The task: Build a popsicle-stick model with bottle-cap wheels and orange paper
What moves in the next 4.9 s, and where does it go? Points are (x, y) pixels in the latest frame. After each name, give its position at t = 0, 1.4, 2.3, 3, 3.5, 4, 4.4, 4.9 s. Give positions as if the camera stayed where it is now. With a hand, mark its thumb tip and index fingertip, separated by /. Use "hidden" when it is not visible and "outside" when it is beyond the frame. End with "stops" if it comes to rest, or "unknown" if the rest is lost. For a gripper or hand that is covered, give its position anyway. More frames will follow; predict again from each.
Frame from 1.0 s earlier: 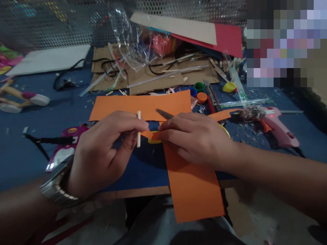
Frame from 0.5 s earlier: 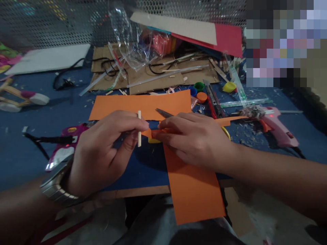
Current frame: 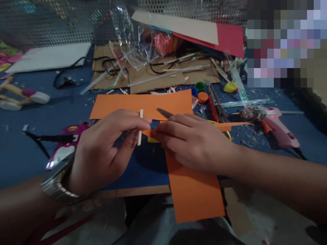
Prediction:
narrow orange paper strip: (152, 133) (160, 134) (161, 135) (158, 136) (154, 135) (151, 136) stops
right hand: (163, 142)/(156, 138) (177, 136)/(172, 139) (175, 137)/(168, 136) (170, 139)/(168, 142) (167, 144)/(157, 141) (168, 146)/(155, 142) stops

